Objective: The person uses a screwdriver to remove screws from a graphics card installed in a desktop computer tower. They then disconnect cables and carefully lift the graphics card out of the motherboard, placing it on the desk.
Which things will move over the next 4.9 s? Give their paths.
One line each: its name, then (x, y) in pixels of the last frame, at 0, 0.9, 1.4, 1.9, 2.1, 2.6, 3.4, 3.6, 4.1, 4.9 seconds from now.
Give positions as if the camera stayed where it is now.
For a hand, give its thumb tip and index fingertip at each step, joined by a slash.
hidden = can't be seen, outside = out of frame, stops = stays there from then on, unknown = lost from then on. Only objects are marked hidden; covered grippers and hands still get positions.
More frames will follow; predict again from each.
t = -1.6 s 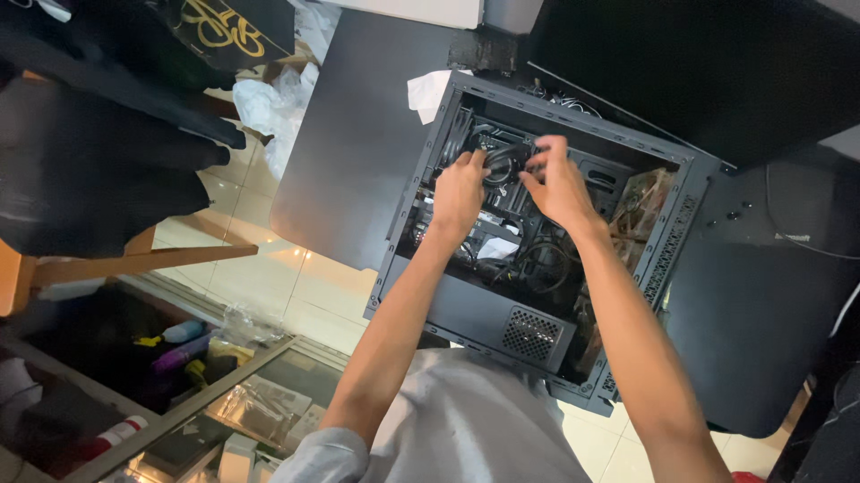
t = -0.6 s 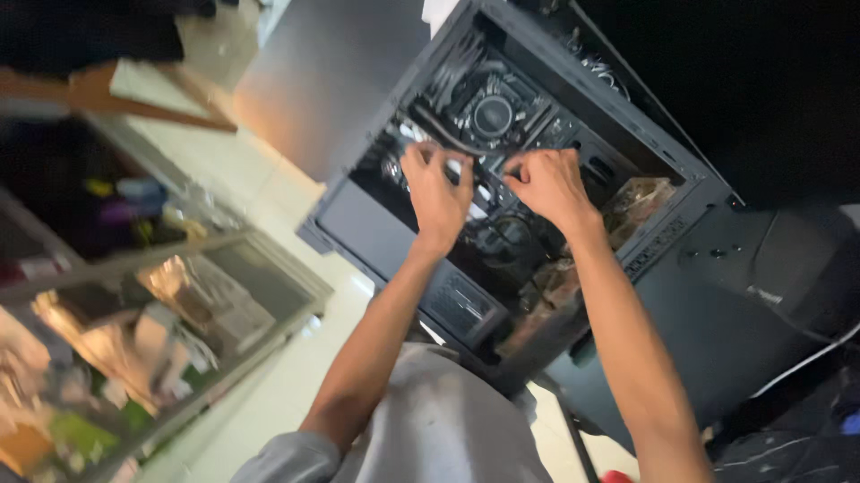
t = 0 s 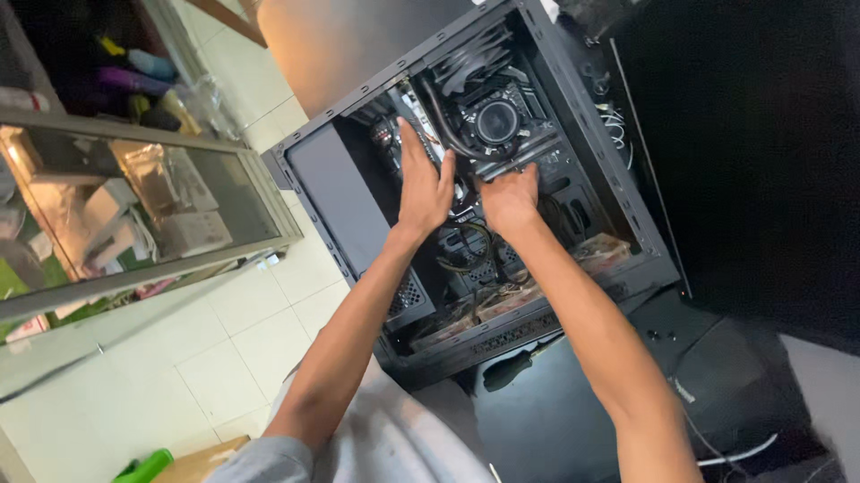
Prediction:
green-handled screwdriver: (513, 366) (513, 366) (546, 375) (554, 372) (632, 409) (491, 226) (328, 5) outside (328, 10) (319, 5)
left hand: (450, 153)/(400, 118) (491, 230)/(462, 204) (573, 398)/(572, 391) (566, 394)/(579, 386) (629, 407)/(665, 369) (445, 165)/(438, 111) outside outside (339, 22)/(359, 28) (379, 79)/(387, 70)
right hand: (492, 200)/(481, 192) (494, 225)/(492, 222) (539, 361)/(532, 370) (541, 379)/(556, 376) (619, 421)/(648, 409) (484, 242)/(511, 227) (317, 22)/(344, 17) (310, 0)/outside outside outside

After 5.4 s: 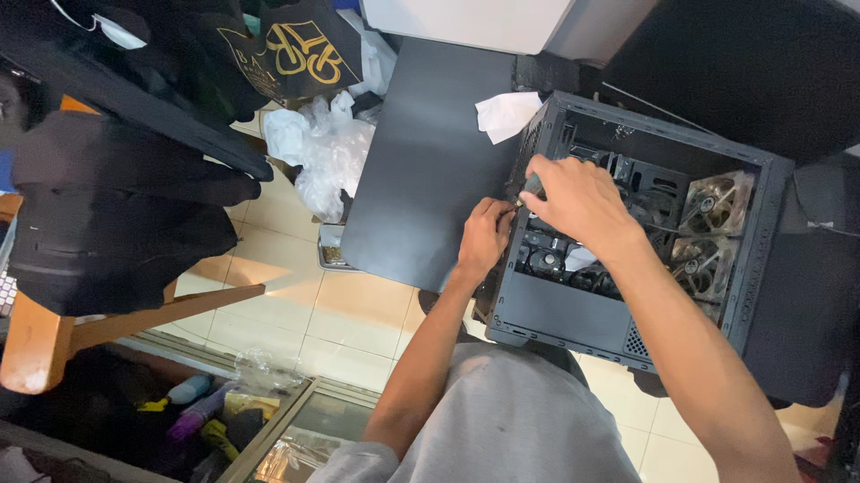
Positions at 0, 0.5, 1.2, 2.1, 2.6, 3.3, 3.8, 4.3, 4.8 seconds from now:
green-handled screwdriver: (531, 188) (526, 191) hidden (524, 191) (528, 182) (526, 190) (525, 195) (526, 201) (520, 204)
left hand: (510, 211)/(511, 209) (513, 213)/(513, 207) (512, 202)/(532, 188) (521, 206)/(539, 188) (525, 204)/(540, 176) (524, 200)/(510, 195) (515, 221)/(508, 208) stops
right hand: (530, 195)/(538, 180) (522, 195)/(529, 181) (494, 189)/(523, 172) (525, 195)/(537, 181) (530, 191)/(534, 177) (510, 191)/(521, 189) (521, 200)/(515, 180) (520, 185)/(523, 179) (521, 215)/(510, 192)

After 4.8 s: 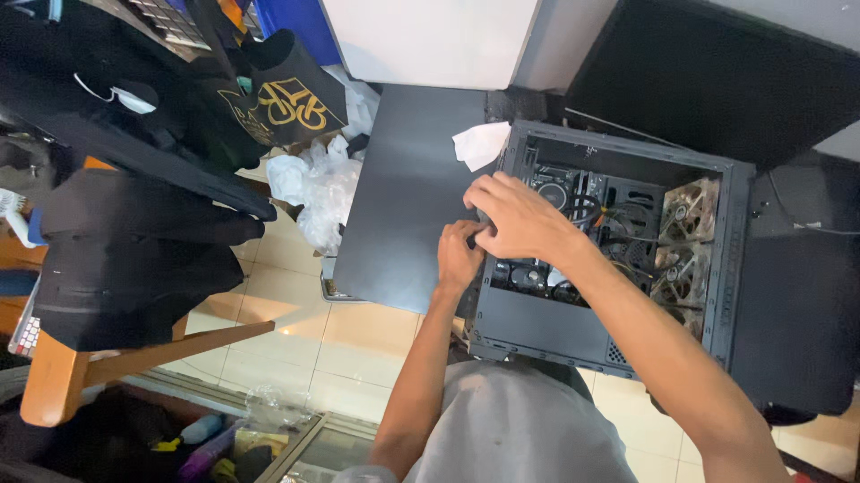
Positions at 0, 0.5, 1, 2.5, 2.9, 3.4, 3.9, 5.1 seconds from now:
green-handled screwdriver: (482, 220) (475, 215) (476, 221) (844, 237) outside outside (754, 258) (772, 271)
left hand: (486, 236)/(486, 230) (484, 236)/(484, 233) (483, 235)/(481, 235) (826, 228)/(817, 223) outside outside/(845, 287) (765, 316)/(742, 289) (618, 271)/(611, 248)
right hand: (484, 230)/(473, 210) (466, 214)/(468, 204) (470, 222)/(462, 211) (850, 238)/(857, 226) outside outside (754, 271)/(760, 260) (619, 224)/(608, 223)

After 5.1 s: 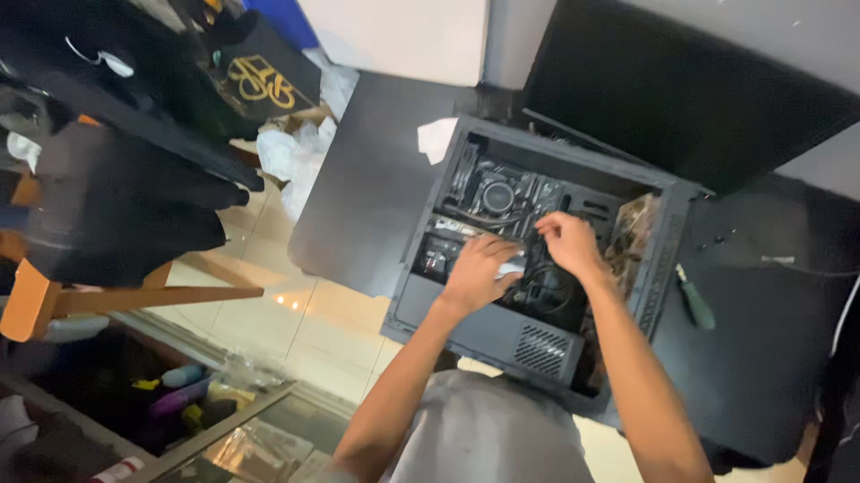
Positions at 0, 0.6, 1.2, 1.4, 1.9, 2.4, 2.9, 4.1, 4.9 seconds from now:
Gigabyte graphics card: (477, 239) (477, 239) (469, 241) (459, 239) stops
left hand: (521, 274)/(519, 251) (524, 260)/(515, 245) (504, 243)/(453, 239) (485, 246)/(450, 245) (473, 237)/(453, 245) (480, 236)/(461, 245) (484, 228)/(461, 243) (491, 234)/(448, 245) (490, 230)/(449, 242)
right hand: (545, 230)/(535, 227) (531, 231)/(523, 233) (532, 230)/(520, 234) (530, 242)/(512, 234) (519, 239)/(510, 241) (538, 223)/(532, 233) (531, 235)/(524, 246) (520, 241)/(518, 247) (516, 244)/(515, 245)

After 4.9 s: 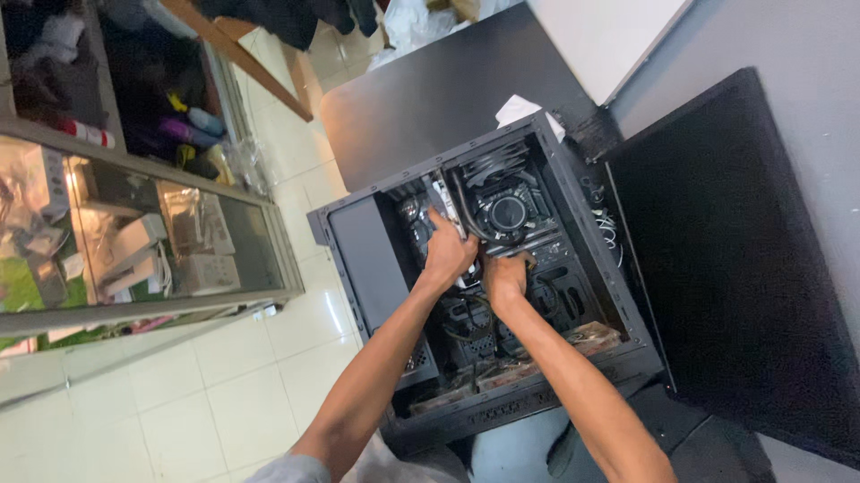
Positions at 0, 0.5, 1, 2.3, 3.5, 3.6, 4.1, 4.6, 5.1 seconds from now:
left hand: (472, 231)/(435, 208) (470, 234)/(436, 211) (473, 234)/(434, 207) (446, 204)/(463, 203) (432, 201)/(455, 201) (428, 204)/(454, 202) (429, 207)/(456, 202) (422, 221)/(457, 215) (461, 241)/(477, 239)
right hand: (491, 266)/(493, 267) (493, 267)/(498, 274) (492, 266)/(494, 272) (456, 263)/(476, 242) (454, 267)/(473, 251) (454, 269)/(476, 249) (455, 270)/(474, 252) (455, 267)/(475, 253) (459, 273)/(474, 270)

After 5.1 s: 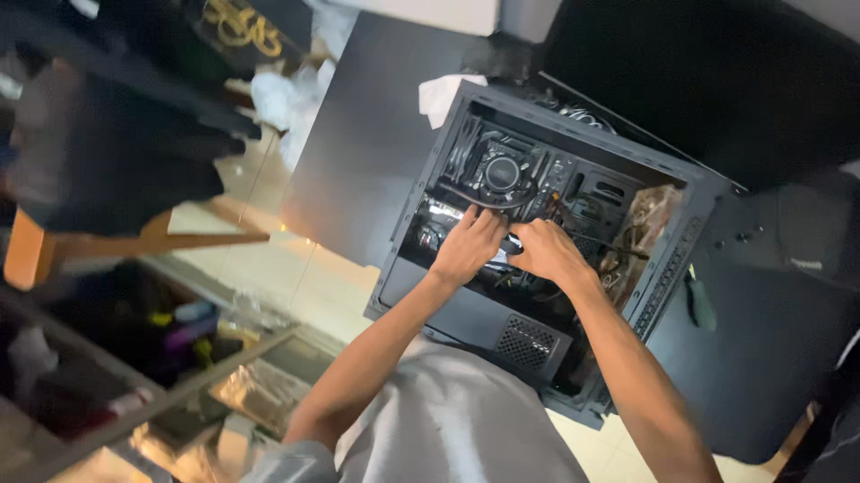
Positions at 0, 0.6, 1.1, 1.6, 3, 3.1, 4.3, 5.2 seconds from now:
left hand: (490, 232)/(503, 219) (494, 228)/(496, 225) (495, 229)/(497, 224) (492, 231)/(496, 222) (491, 232)/(495, 225) (492, 232)/(495, 225) (481, 238)/(485, 227) (463, 246)/(469, 210)
right hand: (509, 255)/(516, 242) (533, 232)/(516, 227) (540, 227)/(544, 229) (533, 217)/(537, 225) (537, 225)/(543, 230) (537, 222)/(543, 227) (500, 249)/(508, 232) (516, 263)/(521, 237)

